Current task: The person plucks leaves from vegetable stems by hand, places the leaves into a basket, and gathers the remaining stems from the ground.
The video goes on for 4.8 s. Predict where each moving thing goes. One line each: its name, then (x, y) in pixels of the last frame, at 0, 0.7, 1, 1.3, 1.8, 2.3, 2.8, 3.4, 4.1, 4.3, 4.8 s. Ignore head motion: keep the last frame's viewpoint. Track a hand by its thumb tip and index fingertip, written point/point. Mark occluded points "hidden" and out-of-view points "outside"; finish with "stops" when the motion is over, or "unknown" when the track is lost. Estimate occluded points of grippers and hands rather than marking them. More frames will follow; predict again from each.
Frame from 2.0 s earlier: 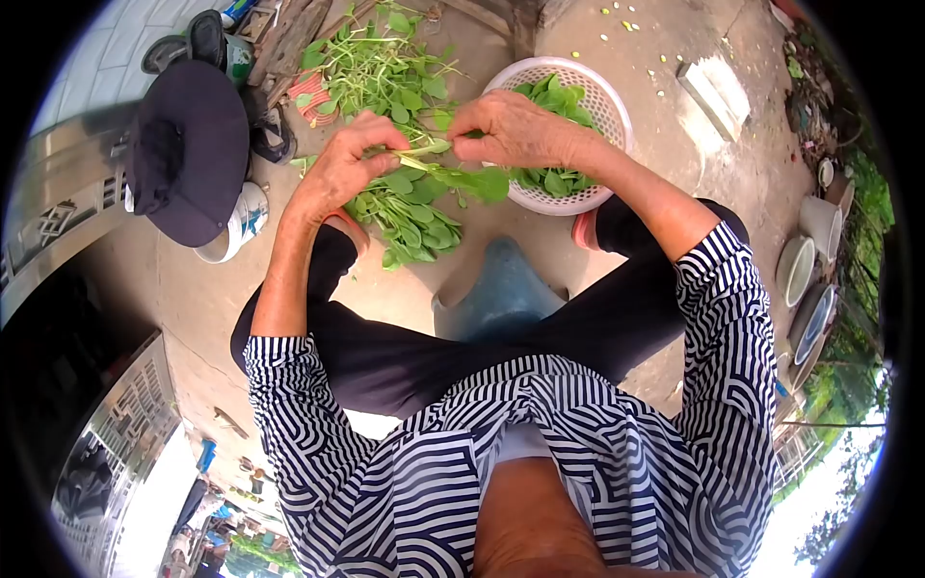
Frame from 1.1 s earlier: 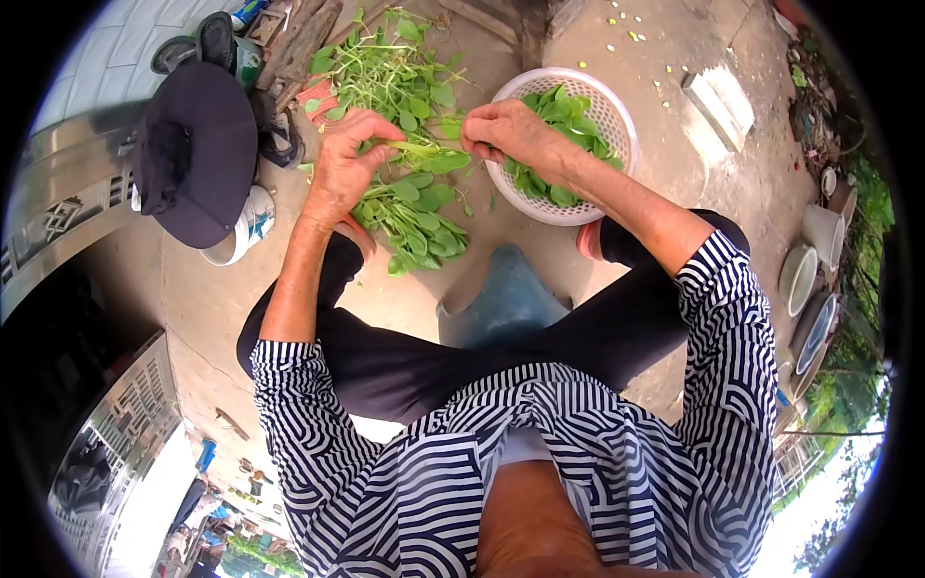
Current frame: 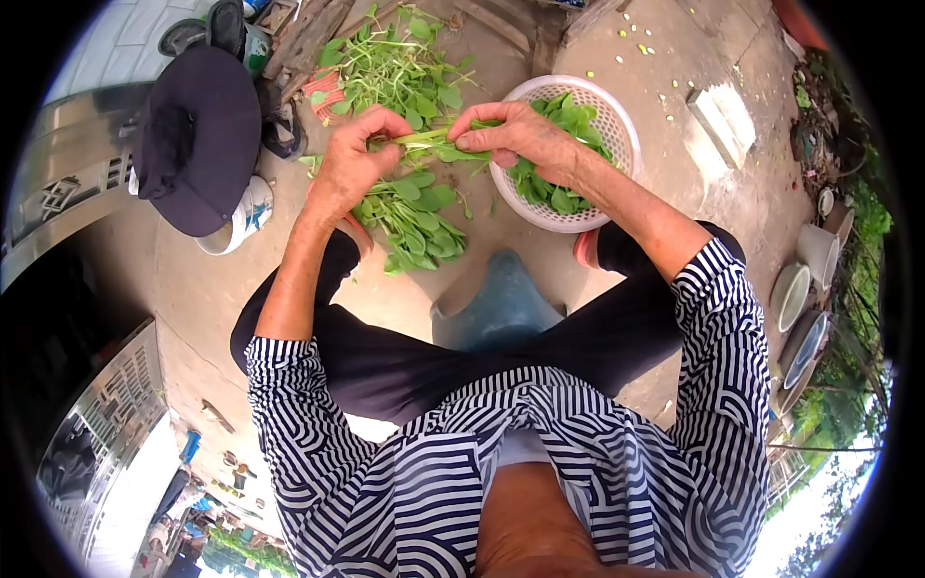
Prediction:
leafy green vegetable stalk: (425, 143) (430, 148) (428, 148) (440, 157) (440, 155) (437, 146) hidden hidden hidden hidden hidden
leafy green vegetable stalk: hidden hidden hidden hidden hidden hidden hidden hidden (397, 126) (425, 137) (425, 125)
handful of green leaves: hidden hidden hidden (515, 132) (504, 175) (487, 188) (508, 158) (503, 160) (524, 142) (522, 93) (515, 106)
left hand: (395, 151)/(405, 138) (397, 148)/(409, 134) (396, 150)/(407, 135) (396, 157)/(408, 142) (419, 160)/(421, 146) (432, 147)/(428, 141) (345, 110)/(344, 112) (361, 199)/(360, 197) (359, 154)/(357, 145) (375, 161)/(371, 148) (373, 148)/(365, 135)
right hand: (457, 146)/(455, 141) (463, 151)/(456, 153) (458, 153)/(459, 162) (483, 102)/(480, 105) (449, 164)/(451, 167) (433, 155)/(437, 173) (480, 118)/(475, 120) (474, 122)/(470, 129) (474, 98)/(468, 115) (486, 88)/(476, 85) (477, 107)/(470, 110)

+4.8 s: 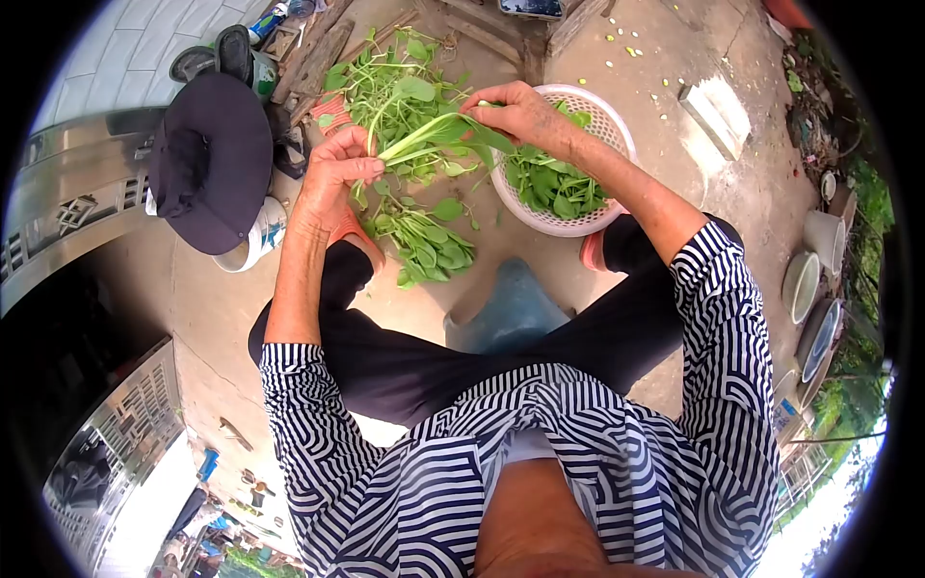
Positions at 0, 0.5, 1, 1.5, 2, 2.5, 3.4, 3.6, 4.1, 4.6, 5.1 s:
leafy green vegetable stalk: (422, 139) (417, 172) (419, 173) (406, 162) (410, 186) (427, 179) hidden hidden hidden hidden hidden
leafy green vegetable stalk: hidden hidden hidden hidden hidden hidden (418, 225) (423, 221) (445, 192) (434, 181) (429, 172)
handful of green leaves: (503, 116) (490, 161) (493, 175) (526, 129) (493, 208) (513, 192) (519, 164) hidden hidden hidden hidden
left hand: (377, 163)/(368, 151) (381, 156)/(381, 159) (380, 157)/(388, 155) (386, 157)/(388, 155) (433, 190)/(431, 185) (404, 150)/(395, 138) (393, 204)/(394, 205) (390, 209)/(392, 203) (402, 174)/(402, 172) (396, 177)/(392, 174) (398, 172)/(394, 174)
right hand: (468, 119)/(463, 122) (461, 188)/(465, 172) (465, 188)/(463, 191) (493, 92)/(490, 109) (443, 176)/(449, 194) (459, 155)/(461, 169) (520, 170)/(510, 153) (506, 171)/(504, 163) (467, 185)/(475, 194) (470, 183)/(475, 185) (488, 93)/(473, 103)

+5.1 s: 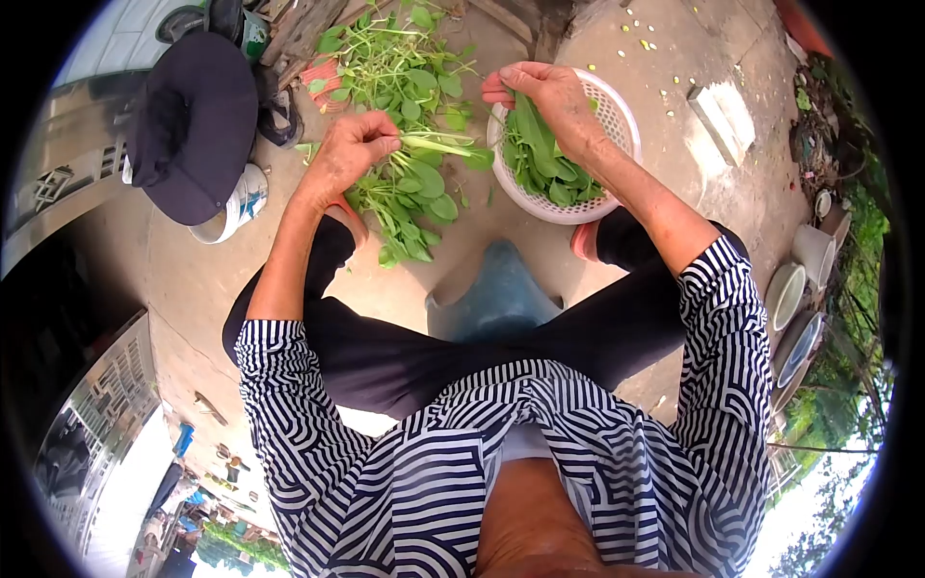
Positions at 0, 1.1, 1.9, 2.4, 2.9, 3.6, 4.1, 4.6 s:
leafy green vegetable stalk: (431, 146) (446, 210) hidden hidden hidden hidden hidden hidden
leafy green vegetable stalk: hidden hidden hidden (417, 175) (410, 163) (427, 174) (428, 172) (443, 139)
handful of green leaves: (535, 133) (482, 204) (500, 164) (503, 154) (503, 129) (491, 146) (502, 138) (533, 120)
left hand: (396, 143)/(391, 144) (445, 212)/(446, 210) (379, 77)/(380, 65) (388, 145)/(393, 140) (369, 144)/(372, 141) (401, 161)/(406, 143) (374, 152)/(387, 142) (391, 137)/(393, 134)
right hand: (508, 66)/(490, 76) (475, 213)/(469, 207) (508, 171)/(491, 154) (497, 160)/(494, 147) (491, 134)/(485, 129) (473, 155)/(469, 140) (463, 105)/(456, 121) (473, 98)/(482, 115)

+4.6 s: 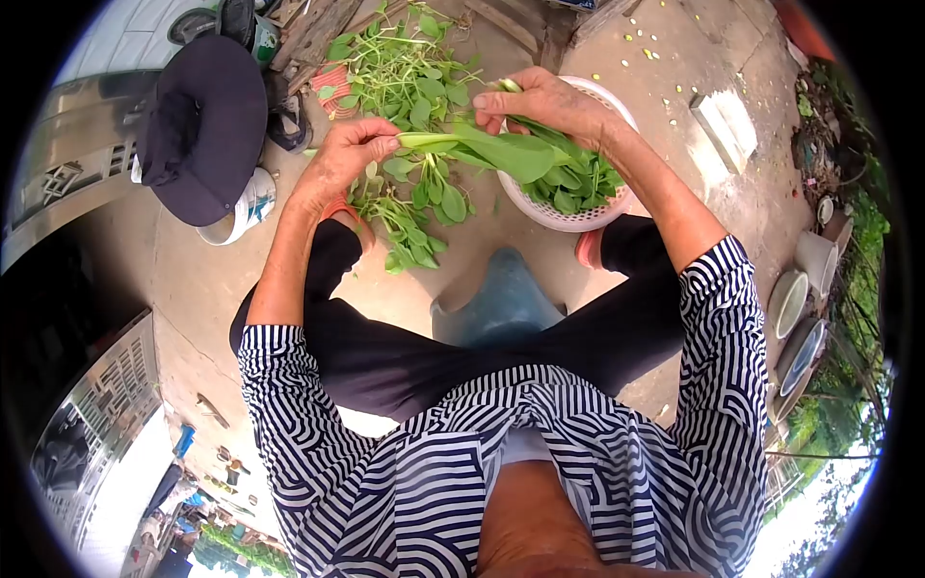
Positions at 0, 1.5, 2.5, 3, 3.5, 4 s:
leafy green vegetable stalk: (448, 146) (437, 182) hidden hidden hidden hidden
leafy green vegetable stalk: hidden hidden (432, 182) (372, 186) (425, 162) (449, 151)
handful of green leaves: (535, 127) (469, 185) (527, 108) (508, 109) (487, 144) (494, 164)
left hand: (398, 143)/(400, 141) (433, 172)/(440, 165) (420, 149)/(411, 151) (363, 137)/(350, 144) (404, 103)/(412, 106) (416, 98)/(418, 104)
right hand: (476, 106)/(485, 122) (483, 180)/(456, 165) (506, 117)/(503, 115) (487, 124)/(487, 125) (469, 160)/(463, 149) (479, 165)/(477, 153)

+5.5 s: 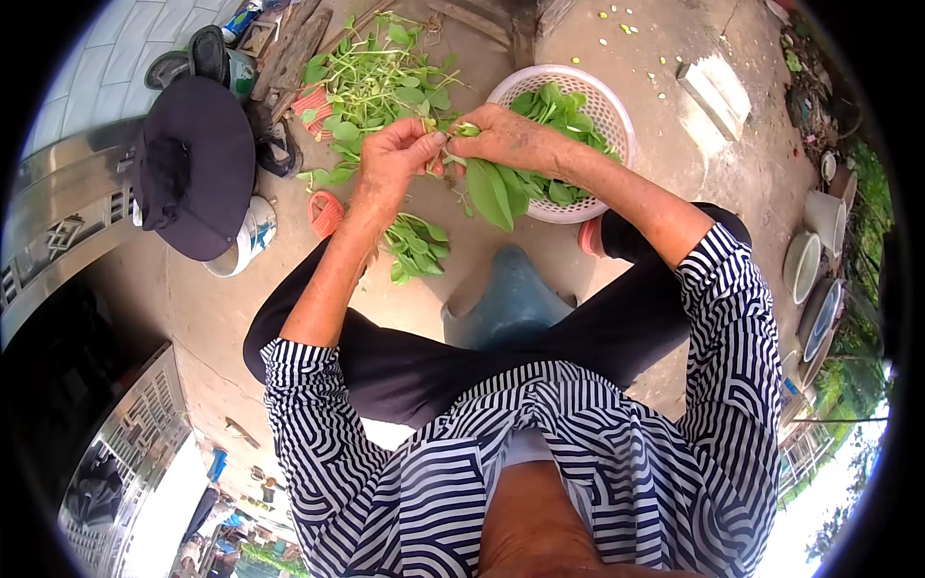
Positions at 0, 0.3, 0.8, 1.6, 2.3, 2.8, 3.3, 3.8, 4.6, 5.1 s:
leafy green vegetable stalk: hidden hidden hidden (329, 145) (417, 118) (425, 120) (424, 147) (443, 155) hidden hidden
leafy green vegetable stalk: hidden hidden hidden hidden hidden hidden hidden hidden (400, 239) (403, 191)
handful of green leaves: (491, 185) (489, 185) (497, 157) (496, 183) (480, 137) (454, 154) (513, 156) (508, 148) (514, 154) hidden
left hand: (437, 136)/(436, 142) (429, 127)/(434, 130) (327, 52)/(329, 55) (349, 168)/(347, 168) (406, 151)/(398, 151) (422, 152)/(413, 152) (390, 135)/(384, 130) (439, 123)/(444, 124) (378, 213)/(372, 219) (385, 156)/(385, 158)
right hand: (449, 151)/(450, 161) (445, 145)/(450, 159) (470, 106)/(462, 123) (435, 144)/(445, 153) (448, 133)/(437, 119) (457, 158)/(450, 138) (457, 95)/(467, 115) (463, 86)/(459, 105) (522, 146)/(509, 119) (460, 165)/(458, 167)

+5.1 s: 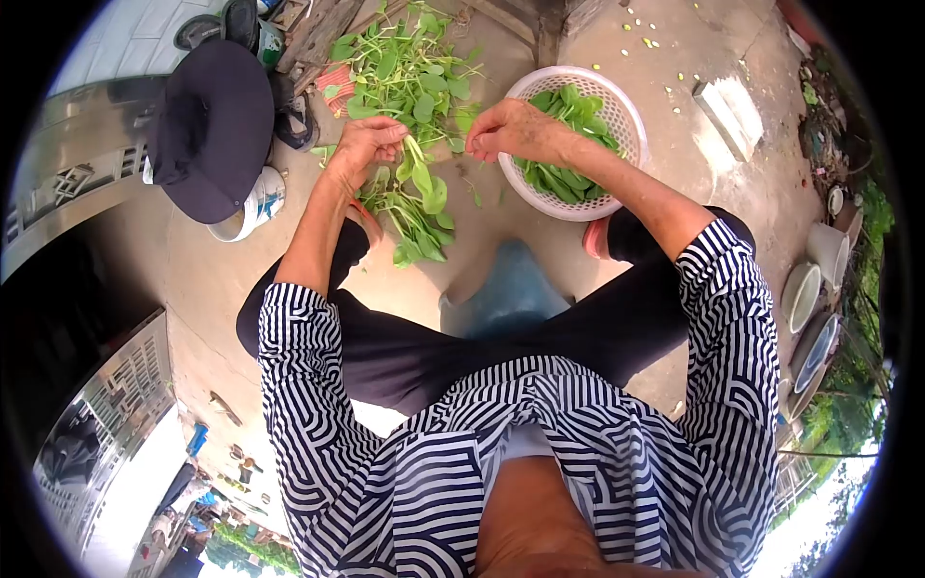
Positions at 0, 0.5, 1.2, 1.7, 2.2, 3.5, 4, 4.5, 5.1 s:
leafy green vegetable stalk: (419, 168) (466, 151) (453, 160) (476, 135) (463, 148) hidden hidden hidden hidden
leafy green vegetable stalk: hidden hidden hidden hidden hidden hidden hidden (416, 207) (436, 147)
handful of green leaves: hidden hidden hidden hidden (526, 145) (514, 145) (498, 144) (521, 145) hidden
left hand: (406, 131)/(406, 134) (430, 106)/(431, 112) (424, 114)/(420, 124) (429, 119)/(431, 123) (423, 125)/(429, 125) (367, 61)/(368, 54) (407, 192)/(408, 191) (411, 187)/(412, 185) (391, 156)/(396, 139)
right hand: (480, 144)/(477, 147) (464, 136)/(463, 144) (461, 152)/(469, 157) (473, 118)/(477, 132) (479, 132)/(480, 147) (493, 89)/(503, 98) (484, 111)/(484, 111) (486, 103)/(476, 104) (464, 145)/(461, 161)

